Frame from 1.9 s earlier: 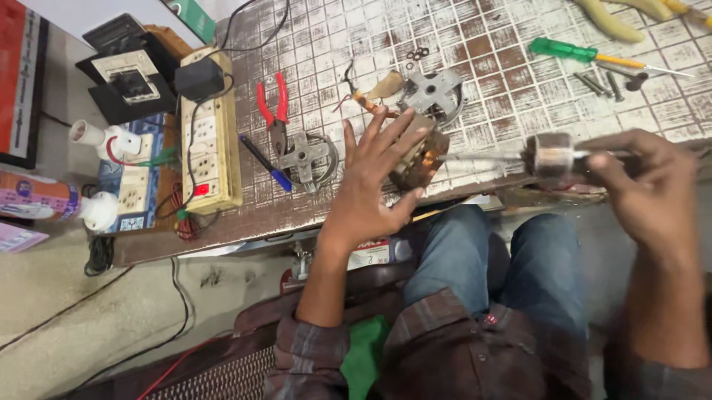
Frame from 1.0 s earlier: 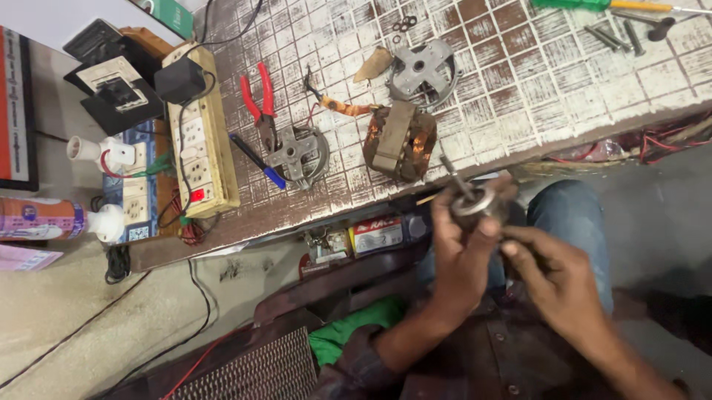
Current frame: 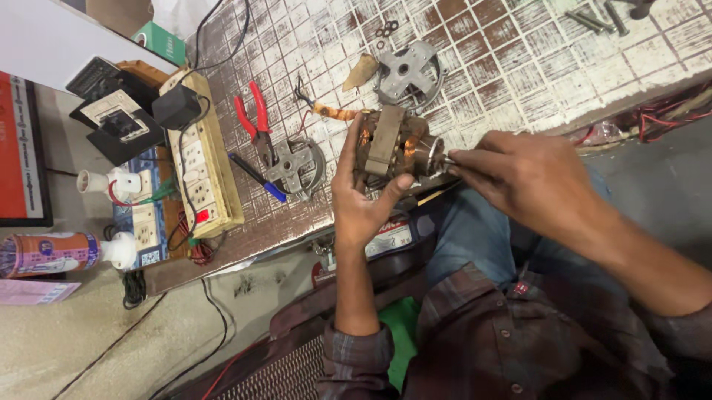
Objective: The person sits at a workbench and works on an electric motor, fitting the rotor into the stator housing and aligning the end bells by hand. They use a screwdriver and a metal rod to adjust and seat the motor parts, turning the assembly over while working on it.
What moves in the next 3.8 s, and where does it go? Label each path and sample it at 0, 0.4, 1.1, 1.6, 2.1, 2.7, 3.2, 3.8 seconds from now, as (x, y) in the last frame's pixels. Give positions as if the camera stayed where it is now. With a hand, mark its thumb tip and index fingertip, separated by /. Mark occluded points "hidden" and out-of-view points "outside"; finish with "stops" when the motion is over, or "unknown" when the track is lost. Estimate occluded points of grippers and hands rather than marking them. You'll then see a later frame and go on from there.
metal rotor with long shaft: (428, 156) (446, 171) (447, 210) (365, 205) (334, 222) (334, 222) (334, 222) (434, 161)
stator with copper windings: (392, 144) (413, 158) (413, 165) (399, 149) stops
grey metal end bell: (295, 167) (295, 167) (295, 167) (295, 167) (304, 170) (309, 170) (617, 125) (613, 148)
grey metal end bell: (408, 74) (408, 74) (408, 74) (408, 74) (482, 65) (483, 74) stops
left hand: (413, 180)/(359, 117) (436, 198)/(383, 126) (417, 194)/(381, 136) (374, 163)/(379, 105) (342, 168)/(279, 144) (347, 176)/(270, 156) (491, 201)/(395, 139) (387, 189)/(390, 102)
right hand: (463, 177)/(459, 160) (454, 178)/(456, 165) (485, 229)/(488, 193) (491, 94)/(482, 57) (489, 92)/(504, 31) (509, 85)/(551, 17) (549, 171)/(657, 81) (562, 205)/(662, 107)

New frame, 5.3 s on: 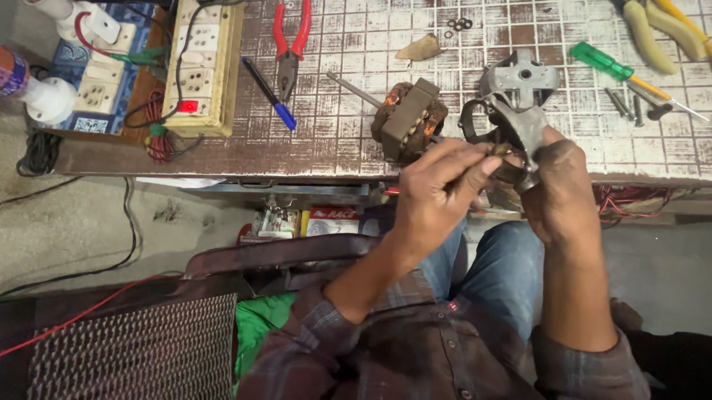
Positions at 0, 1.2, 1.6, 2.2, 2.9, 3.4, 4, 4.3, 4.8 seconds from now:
metal rotor with long shaft: (365, 96) (365, 96) (365, 96) (366, 97) (361, 89) (368, 110) (360, 153) (392, 172) (389, 148)
stator with copper windings: (409, 120) (409, 120) (409, 120) (411, 119) (413, 121) (426, 134) (438, 175) (483, 200) (470, 182)
grey metal end bell: (512, 136) (471, 136) (461, 141) (474, 157) (482, 163) (499, 167) (588, 241) (644, 261) (577, 216)
left hand: (490, 168)/(491, 151) (444, 179)/(466, 170) (456, 161)/(457, 124) (410, 173)/(374, 126) (426, 180)/(395, 76) (441, 182)/(395, 96) (449, 232)/(399, 138) (477, 257)/(431, 166) (483, 244)/(422, 136)
right hand: (568, 145)/(505, 121) (455, 178)/(498, 103) (444, 185)/(488, 122) (448, 193)/(503, 140) (458, 200)/(497, 147) (460, 200)/(505, 159) (529, 244)/(569, 205) (552, 244)/(592, 198) (569, 243)/(599, 185)

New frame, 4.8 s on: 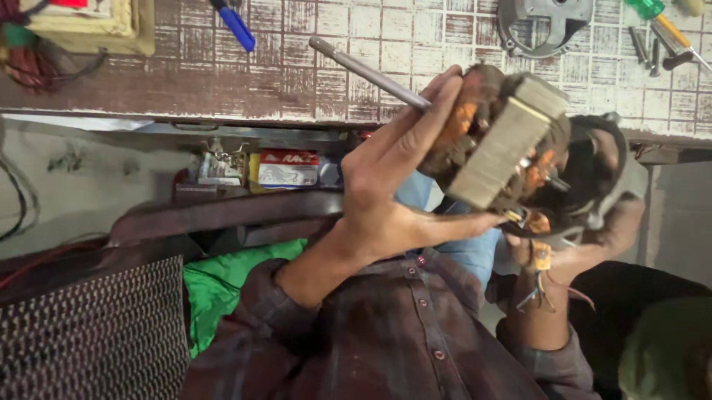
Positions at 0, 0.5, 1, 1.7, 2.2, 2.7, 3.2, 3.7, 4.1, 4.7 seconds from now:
metal rotor with long shaft: (395, 89) (388, 43) (385, 4) outside outside outside outside outside outside (447, 1)
stator with copper windings: (501, 141) (456, 76) (446, 40) (427, 37) (439, 38) (439, 36) (437, 34) (445, 33) (439, 26) (445, 85)
grey metal end bell: (584, 178) (528, 118) (492, 73) (458, 66) (474, 69) (469, 60) (465, 55) (472, 55) (460, 66) (439, 130)
left hand: (499, 213)/(453, 77) (464, 144)/(442, 62) (447, 97)/(442, 24) (460, 97)/(439, 5) (454, 103)/(437, 8) (470, 108)/(428, 5) (475, 101)/(413, 3) (483, 96)/(425, 6) (448, 98)/outside (418, 144)/(467, 40)
right hand: (580, 209)/(612, 144) (471, 173)/(559, 103) (461, 127)/(529, 48) (438, 122)/(492, 52) (442, 110)/(506, 49) (448, 107)/(505, 47) (450, 97)/(500, 38) (450, 90)/(500, 43) (458, 113)/(536, 10) (435, 150)/(489, 36)

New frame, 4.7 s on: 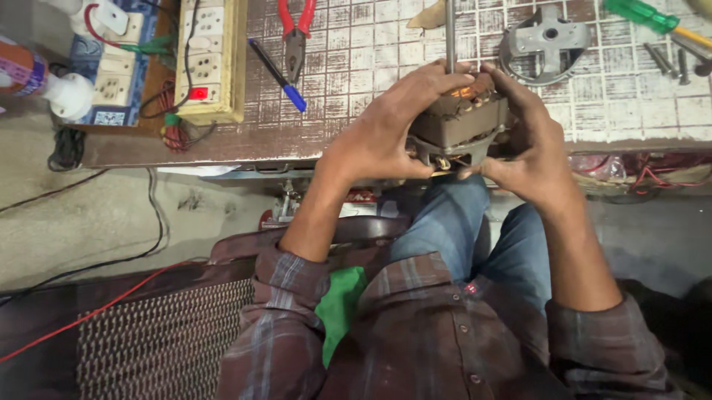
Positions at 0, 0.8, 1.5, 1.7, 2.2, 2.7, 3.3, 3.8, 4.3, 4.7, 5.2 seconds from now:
metal rotor with long shaft: (451, 50) (384, 49) (404, 54) (391, 60) (395, 52) (386, 74) (502, 93) hidden hidden hidden hidden
stator with copper windings: (462, 114) (421, 94) (416, 88) (416, 85) (419, 89) (423, 98) (429, 107) (429, 125) (427, 132) (441, 131) (450, 138)
grey metal end bell: (458, 152) (448, 117) (437, 119) (434, 117) (431, 117) (457, 104) (459, 104) (459, 109) (450, 106) (465, 104) (486, 119)
left hand: (443, 167)/(466, 76) (462, 141)/(413, 52) (404, 148)/(401, 136) (417, 144)/(410, 133) (445, 148)/(424, 89) (434, 181)/(442, 79) (455, 145)/(456, 60) (465, 151)/(443, 74) (460, 154)/(432, 76) (470, 153)/(452, 79) (472, 169)/(471, 87)
right hand: (458, 170)/(494, 70) (466, 133)/(482, 85) (470, 132)/(445, 103) (490, 135)/(447, 100) (479, 119)/(465, 99) (430, 165)/(449, 132) (468, 142)/(481, 138) (483, 140)/(494, 120) (473, 132)/(470, 124) (492, 127)/(485, 119) (490, 189)/(560, 87)

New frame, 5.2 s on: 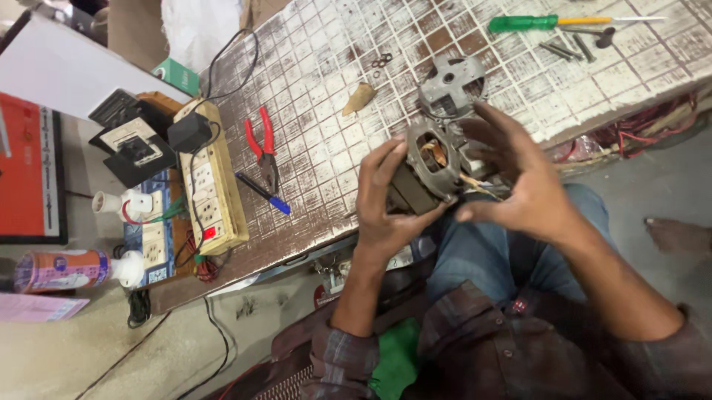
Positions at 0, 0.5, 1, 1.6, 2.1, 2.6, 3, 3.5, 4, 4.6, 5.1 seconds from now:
metal rotor with long shaft: hidden hidden hidden hidden (477, 220) (451, 224) stops
stator with copper windings: (413, 187) (451, 207) (493, 268) (482, 266) (469, 267) (469, 273) (468, 282) (462, 283) (466, 286) (453, 286) (453, 286)
grey metal end bell: (435, 159) (466, 175) (524, 245) (521, 246) (503, 253) (501, 242) (497, 243) (490, 241) (485, 243) (483, 247) (486, 252)
left hand: (449, 201)/(404, 144) (481, 227)/(434, 174) (529, 285)/(484, 242) (521, 278)/(468, 240) (491, 275)/(472, 240) (493, 268)/(484, 261) (482, 266)/(484, 257) (477, 259)/(486, 245) (486, 263)/(483, 259) (470, 259)/(460, 246) (470, 273)/(463, 260)
right hand: (464, 219)/(483, 109) (479, 212)/(510, 136) (505, 287)/(545, 202) (507, 284)/(534, 206) (485, 279)/(508, 209) (478, 268)/(500, 199) (473, 267)/(498, 198) (466, 272)/(490, 205) (465, 272)/(487, 210) (460, 274)/(490, 212) (460, 273)/(491, 220)

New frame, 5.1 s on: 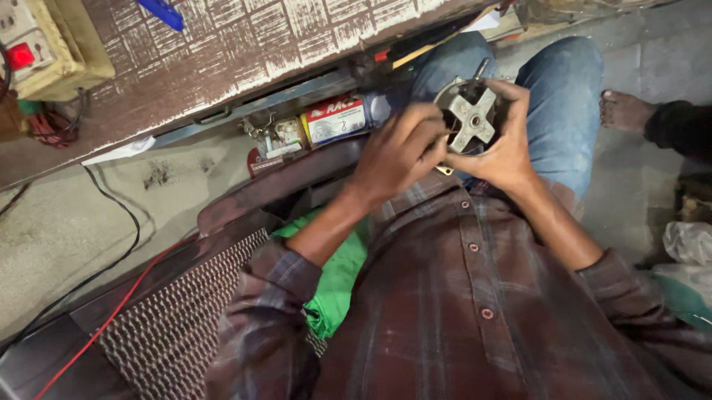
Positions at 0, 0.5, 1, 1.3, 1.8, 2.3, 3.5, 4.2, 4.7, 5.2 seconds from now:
metal rotor with long shaft: (478, 73) (478, 73) (478, 73) (493, 87) (499, 99) (514, 99) (479, 138) hidden hidden hidden
stator with copper windings: (444, 166) (444, 166) (444, 166) (433, 149) (439, 152) (446, 145) (459, 147) (460, 158) (460, 160) (453, 155)
grey metal end bell: (468, 118) (463, 120) (461, 126) (472, 127) (480, 138) (491, 135) (530, 156) (515, 152) (518, 157) (513, 153)
left hand: (444, 143)/(440, 127) (437, 142)/(424, 120) (423, 118)/(433, 95) (455, 134)/(478, 79) (445, 175)/(477, 102) (457, 172)/(460, 115) (477, 163)/(487, 119) (477, 175)/(488, 130) (476, 179)/(484, 135) (472, 174)/(479, 126)
right hand: (431, 143)/(486, 73) (430, 152)/(483, 75) (431, 157)/(475, 75) (433, 159)/(493, 75) (444, 175)/(502, 91) (453, 171)/(514, 89) (496, 194)/(532, 130) (507, 200)/(524, 105) (501, 196)/(546, 111) (492, 194)/(543, 105)

